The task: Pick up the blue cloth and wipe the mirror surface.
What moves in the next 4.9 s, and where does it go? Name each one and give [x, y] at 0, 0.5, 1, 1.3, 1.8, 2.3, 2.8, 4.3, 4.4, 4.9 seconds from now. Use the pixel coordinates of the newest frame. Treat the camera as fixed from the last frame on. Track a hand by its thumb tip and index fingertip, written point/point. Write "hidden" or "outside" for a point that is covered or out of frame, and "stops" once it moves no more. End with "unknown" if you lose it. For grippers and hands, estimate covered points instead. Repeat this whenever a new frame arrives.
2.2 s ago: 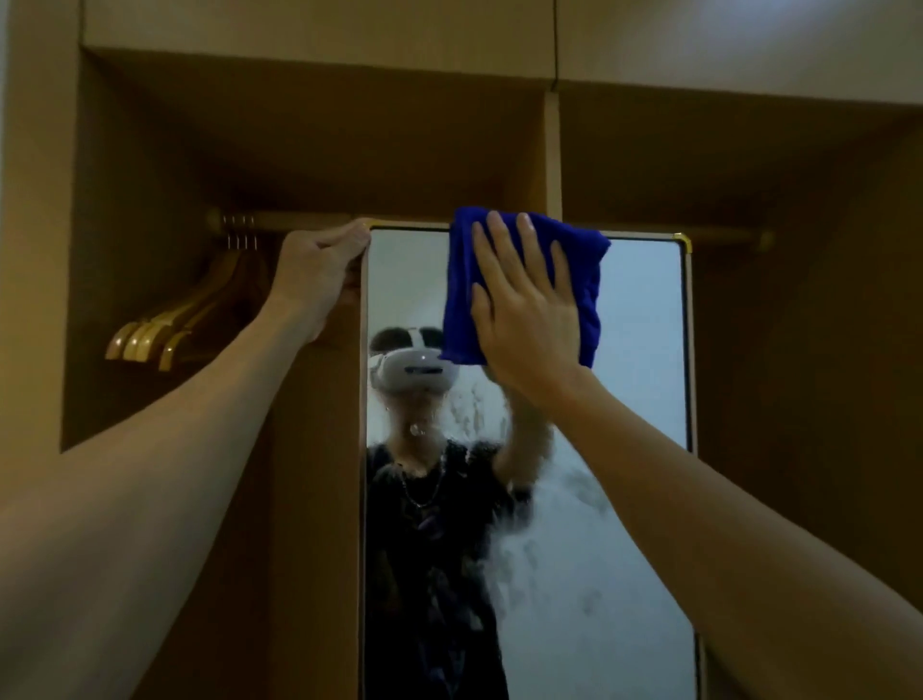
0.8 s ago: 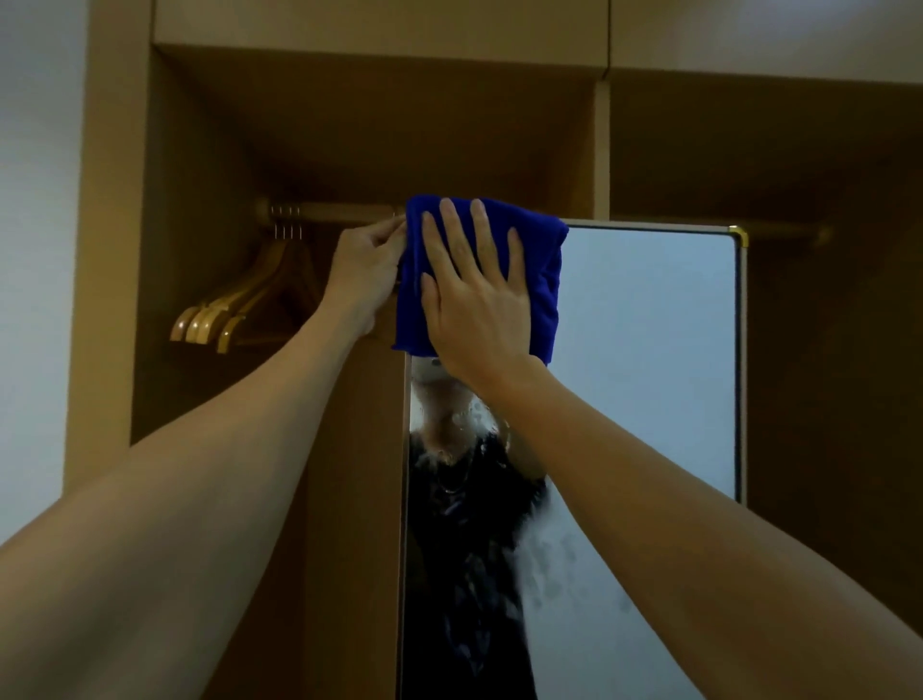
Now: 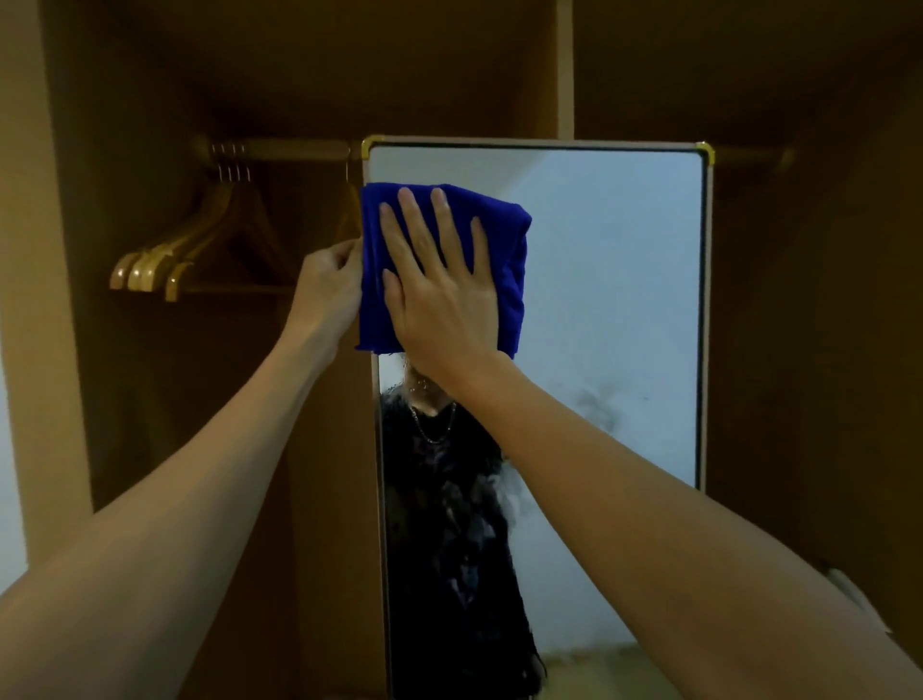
blue cloth: [443, 270] [621, 281] [592, 293] [440, 297] [492, 294] [674, 294] [439, 292] [641, 348] [672, 354] [472, 366]
left hand: [364, 234]/[393, 246] [371, 235]/[395, 257] [376, 233]/[385, 243] [373, 229]/[394, 241] [376, 231]/[393, 249] [380, 229]/[385, 242] [367, 234]/[393, 244] [371, 319]/[381, 329] [370, 319]/[386, 323] [369, 322]/[378, 304]
right hand: [393, 266]/[399, 211] [584, 276]/[592, 222] [551, 283]/[568, 229] [391, 291]/[404, 231] [451, 293]/[455, 232] [650, 284]/[671, 230] [387, 282]/[400, 220] [609, 344]/[622, 292] [641, 351]/[659, 299] [416, 366]/[431, 302]

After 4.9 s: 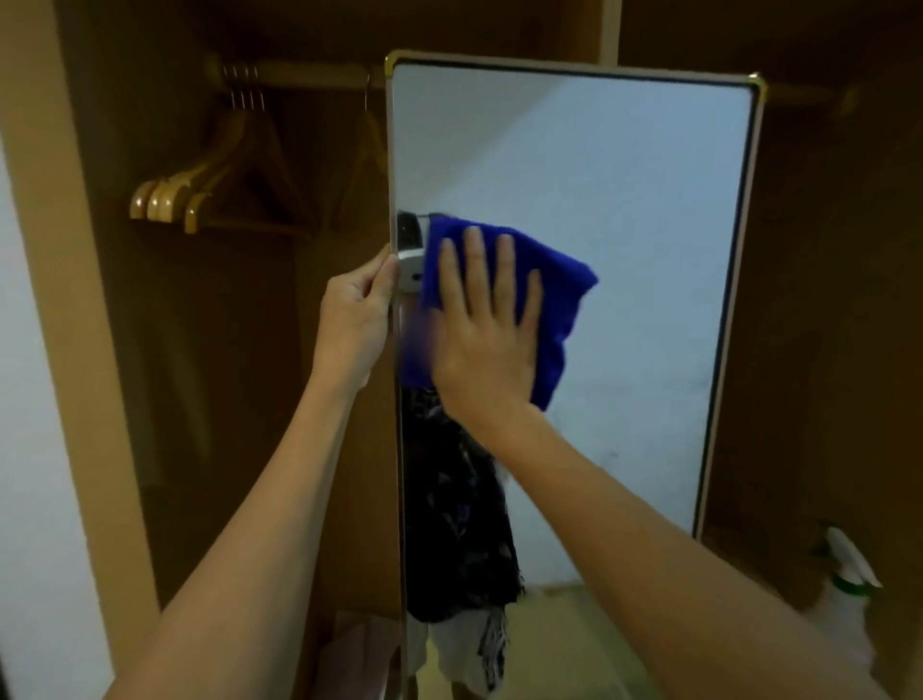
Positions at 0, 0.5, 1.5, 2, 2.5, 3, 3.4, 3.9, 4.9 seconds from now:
blue cloth: [495, 310] [491, 314] [465, 318] [468, 370] [476, 372] [672, 379] [622, 382] [471, 392] [611, 394]
left hand: [391, 262]/[400, 244] [395, 259]/[408, 243] [390, 263]/[403, 245] [390, 322]/[414, 311] [393, 343]/[421, 340] [394, 345]/[416, 369] [398, 344]/[416, 382] [394, 350]/[418, 341] [397, 341]/[406, 352]
right hand: [437, 308]/[455, 243] [444, 316]/[453, 255] [414, 314]/[429, 249] [419, 373]/[427, 310] [432, 375]/[435, 314] [641, 378]/[659, 324] [581, 371]/[614, 323] [419, 393]/[431, 333] [569, 380]/[599, 332]

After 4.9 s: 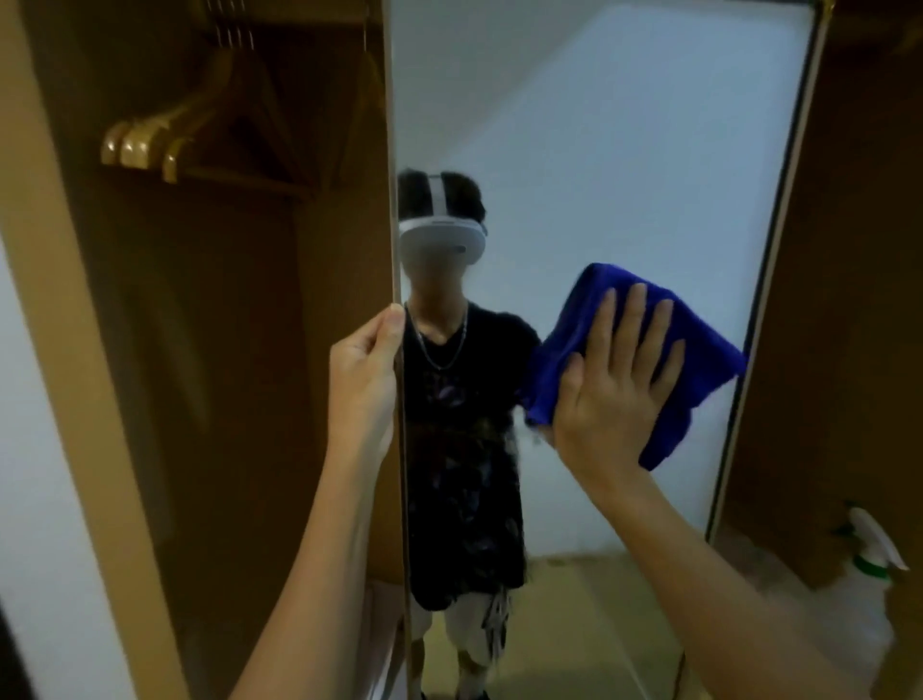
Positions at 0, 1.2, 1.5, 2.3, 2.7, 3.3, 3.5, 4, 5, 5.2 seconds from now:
blue cloth: [632, 364] [475, 435] [549, 433] [564, 431] [467, 439] [709, 447] [705, 449] [506, 455] [469, 532] [471, 530]
left hand: [397, 303]/[408, 317] [395, 409]/[415, 390] [398, 407]/[421, 427] [399, 396]/[399, 389] [400, 407]/[420, 388] [401, 405]/[402, 406] [401, 403]/[401, 402] [400, 401]/[406, 390] [400, 531]/[412, 503] [406, 525]/[420, 502]
right hand: [586, 349]/[621, 295] [425, 434]/[435, 381] [502, 435]/[506, 380] [517, 425]/[538, 373] [419, 439]/[427, 384] [672, 441]/[702, 390] [672, 439]/[705, 392] [450, 454]/[464, 400] [417, 547]/[424, 499] [422, 543]/[431, 496]

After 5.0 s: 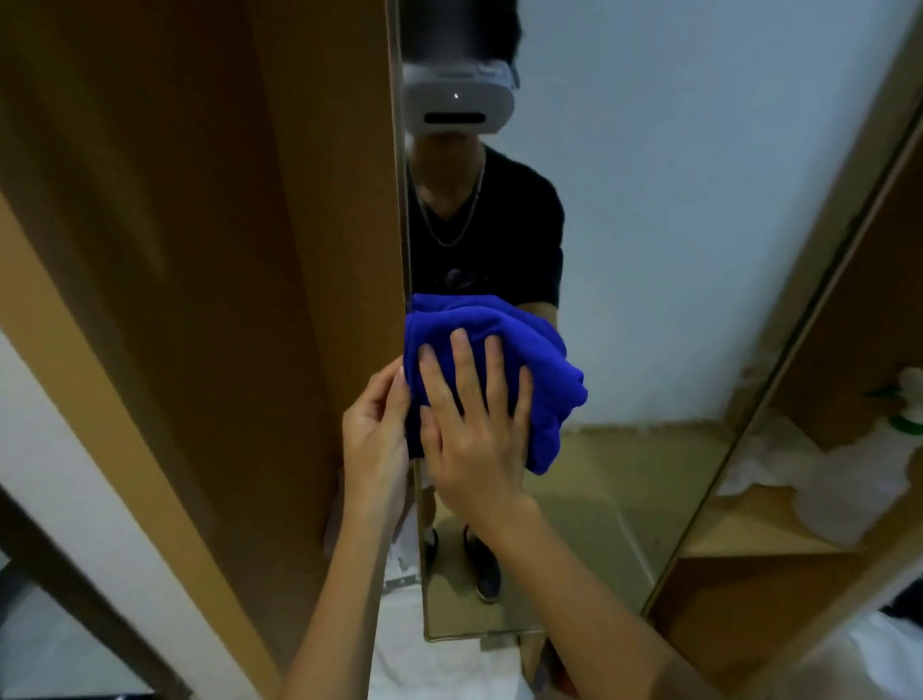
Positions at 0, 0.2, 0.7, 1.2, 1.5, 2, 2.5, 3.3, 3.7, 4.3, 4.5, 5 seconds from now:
blue cloth: [489, 380] [491, 378] [737, 382] [606, 392] [479, 396] [614, 404] [660, 405] [482, 449] [482, 448] [483, 451] [483, 450] [490, 450]
left hand: [407, 376]/[420, 349] [414, 369]/[429, 348] [411, 365]/[426, 356] [409, 365]/[419, 359] [410, 362]/[421, 343] [408, 363]/[425, 358] [409, 367]/[422, 357] [410, 364]/[418, 358] [399, 411]/[430, 399] [410, 419]/[434, 406] [408, 420]/[432, 409] [414, 427]/[437, 427]
right hand: [427, 396]/[435, 341] [433, 393]/[444, 337] [684, 391]/[728, 341] [542, 399]/[584, 350] [420, 411]/[432, 359] [555, 419]/[573, 368] [613, 398]/[656, 353] [430, 462]/[431, 419] [429, 461]/[436, 416] [436, 455]/[441, 409] [435, 455]/[442, 408] [443, 456]/[448, 411]

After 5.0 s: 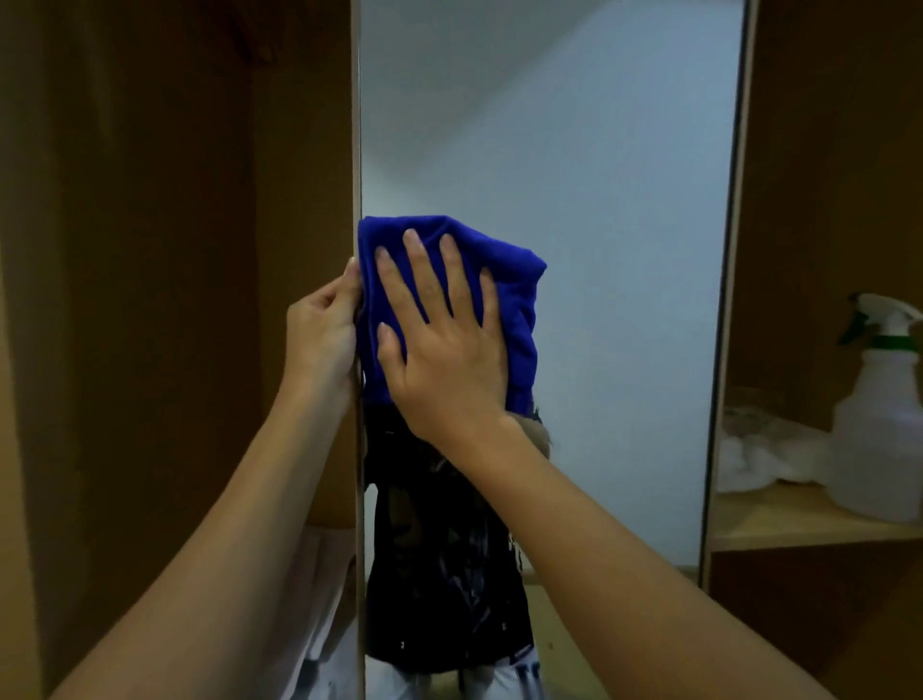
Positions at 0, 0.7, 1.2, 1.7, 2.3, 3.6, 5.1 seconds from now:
blue cloth: [448, 315] [689, 316] [434, 317] [645, 307] [466, 321] [636, 428] [687, 463]
left hand: [357, 261]/[385, 270] [360, 259]/[367, 271] [356, 261]/[378, 275] [361, 262]/[360, 272] [361, 261]/[373, 269] [357, 367]/[358, 345] [344, 396]/[358, 383]
right hand: [391, 321]/[398, 252] [639, 303]/[674, 245] [381, 321]/[383, 250] [605, 302]/[621, 235] [403, 323]/[411, 249] [587, 426]/[601, 362] [645, 454]/[663, 398]

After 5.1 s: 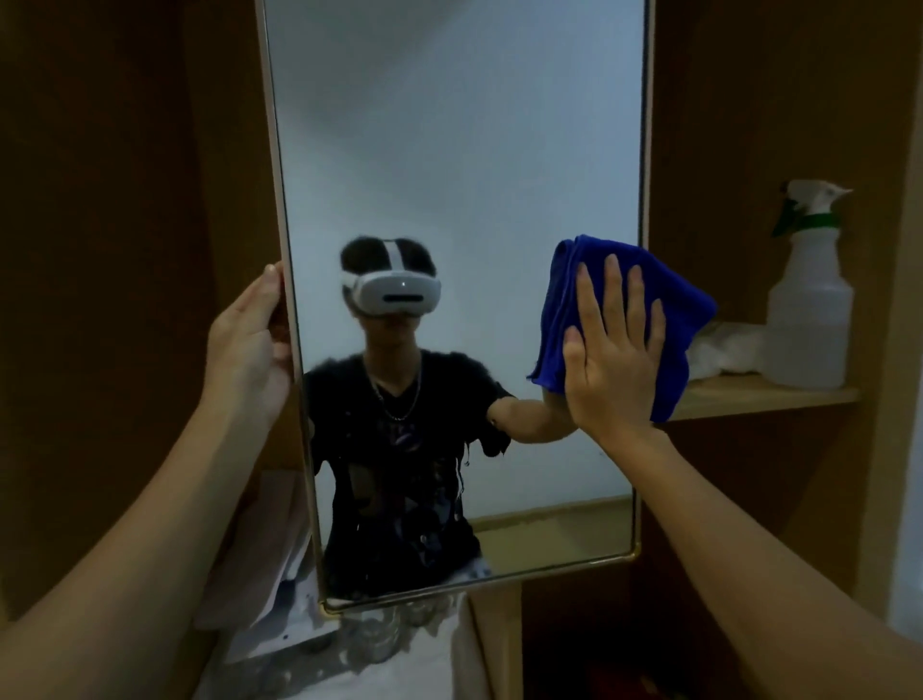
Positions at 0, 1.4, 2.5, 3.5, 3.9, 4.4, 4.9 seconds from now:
blue cloth: [617, 328] [453, 406] [432, 411] [619, 508] [510, 516] [434, 519] [600, 511]
left hand: [272, 270]/[290, 265] [301, 360]/[308, 360] [299, 358]/[311, 358] [302, 500]/[314, 494] [303, 496]/[319, 517] [306, 500]/[327, 500] [306, 498]/[328, 502]
right hand: [579, 326]/[593, 268] [406, 423]/[403, 360] [384, 430]/[381, 365] [577, 512]/[600, 460] [458, 521]/[478, 464] [388, 539]/[385, 479] [552, 509]/[584, 458]

